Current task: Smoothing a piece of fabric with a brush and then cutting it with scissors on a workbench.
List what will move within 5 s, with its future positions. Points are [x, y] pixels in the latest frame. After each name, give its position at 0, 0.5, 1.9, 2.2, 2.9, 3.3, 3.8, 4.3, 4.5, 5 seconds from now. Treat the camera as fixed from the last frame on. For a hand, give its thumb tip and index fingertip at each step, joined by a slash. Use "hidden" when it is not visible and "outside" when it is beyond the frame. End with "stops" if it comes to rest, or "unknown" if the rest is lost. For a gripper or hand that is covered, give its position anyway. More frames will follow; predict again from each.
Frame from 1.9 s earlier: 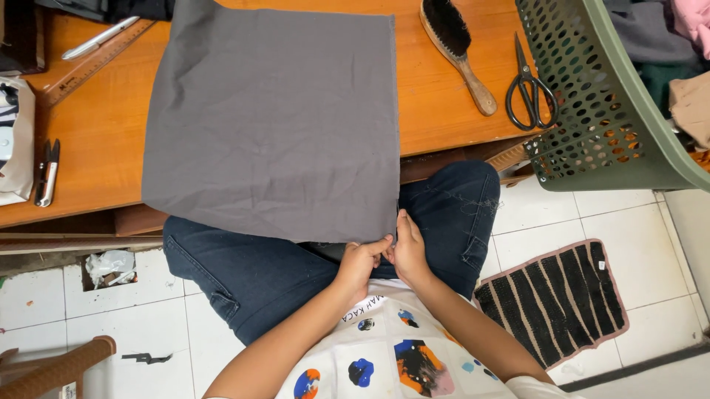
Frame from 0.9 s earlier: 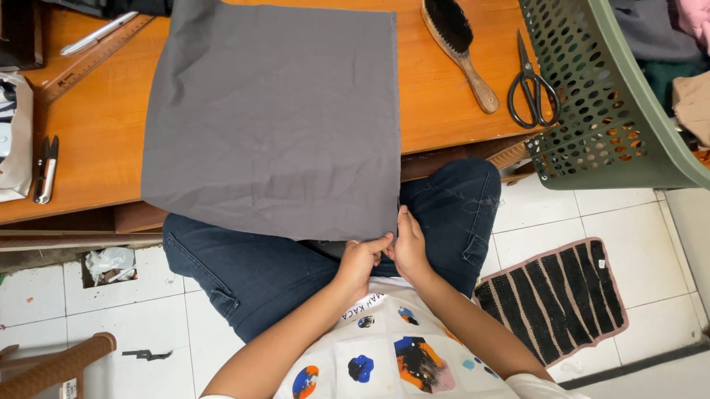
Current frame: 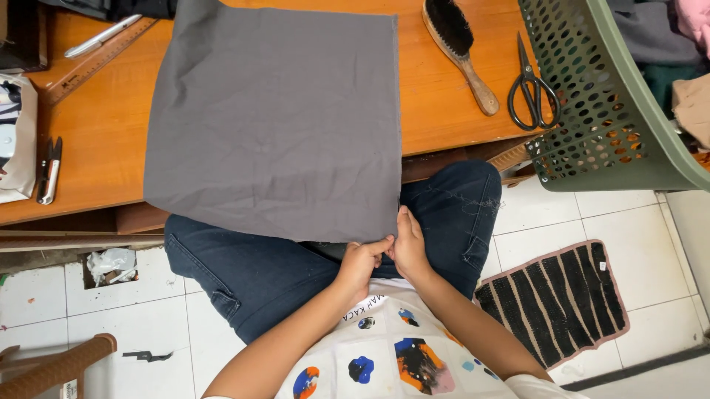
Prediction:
right hand: [404, 209]/[388, 222] [404, 206]/[388, 219] [406, 201]/[387, 215] [405, 201]/[386, 216] [405, 203]/[386, 209] [405, 200]/[387, 209] [405, 198]/[385, 203] [406, 197]/[386, 204] [406, 196]/[387, 199] [406, 198]/[388, 194]

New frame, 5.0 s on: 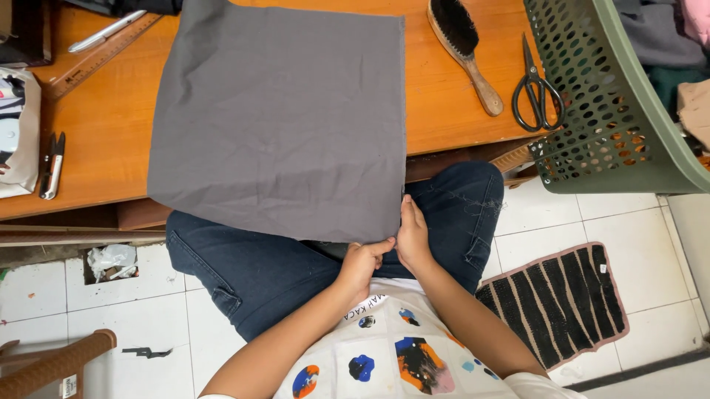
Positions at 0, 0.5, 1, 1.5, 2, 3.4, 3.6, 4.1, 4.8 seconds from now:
small thread snips: [404, 194] [403, 193] [404, 192] [403, 191] [404, 189] [404, 183] stops
right hand: [408, 197]/[390, 193] [408, 199]/[393, 192] [408, 196]/[391, 191] [407, 194]/[390, 189] [408, 192]/[388, 190] [407, 188]/[389, 183] stops

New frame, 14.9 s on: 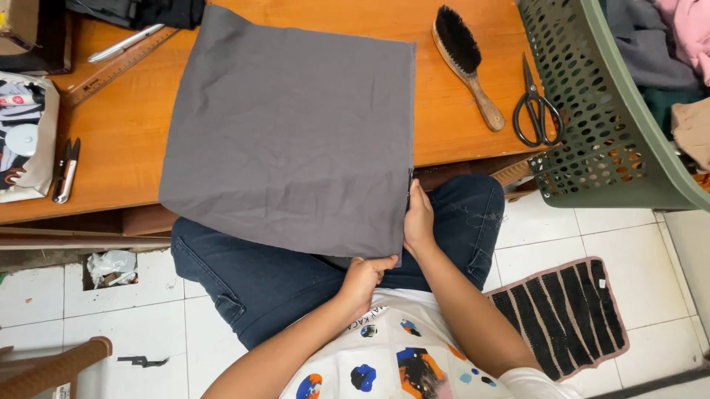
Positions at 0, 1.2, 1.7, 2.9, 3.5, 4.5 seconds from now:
small thread snips: [412, 177] [442, 205] [439, 208] [478, 188] [435, 216] [436, 220]
left hand: [400, 258]/[379, 266] [397, 254]/[378, 261] [396, 254]/[386, 259] [393, 252]/[367, 256] [398, 253]/[388, 257] [401, 250]/[385, 261]
right hand: [417, 181]/[399, 179] [415, 200]/[431, 213] [410, 206]/[429, 213] [450, 178]/[464, 189] [404, 224]/[426, 224] [405, 231]/[428, 227]

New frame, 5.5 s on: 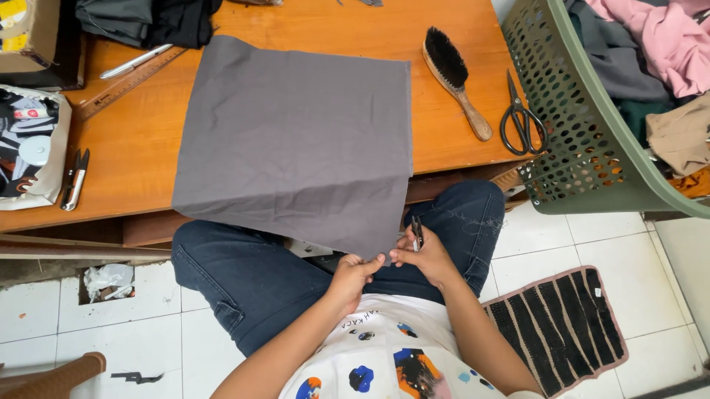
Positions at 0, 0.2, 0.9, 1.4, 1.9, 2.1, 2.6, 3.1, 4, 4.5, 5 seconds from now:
small thread snips: [417, 234] [423, 230] [417, 234] [419, 230] [427, 225] [431, 225] [408, 236] [415, 230] [437, 232] [436, 219] [442, 191]
left hand: [384, 256]/[379, 260] [384, 256]/[379, 260] [383, 255]/[378, 261] [384, 254]/[380, 257] [387, 252]/[383, 255] [386, 254]/[381, 257] [385, 256]/[381, 258] [384, 253]/[378, 259] [267, 230]/[320, 197] [371, 199]/[359, 198] [343, 183]/[325, 203]
right hand: [390, 254]/[410, 240] [397, 245]/[416, 237] [392, 254]/[412, 241] [394, 243]/[412, 237] [401, 232]/[421, 231] [406, 226]/[424, 228] [384, 261]/[404, 245] [391, 244]/[410, 237] [409, 231]/[430, 237] [413, 217]/[428, 224] [414, 189]/[434, 196]

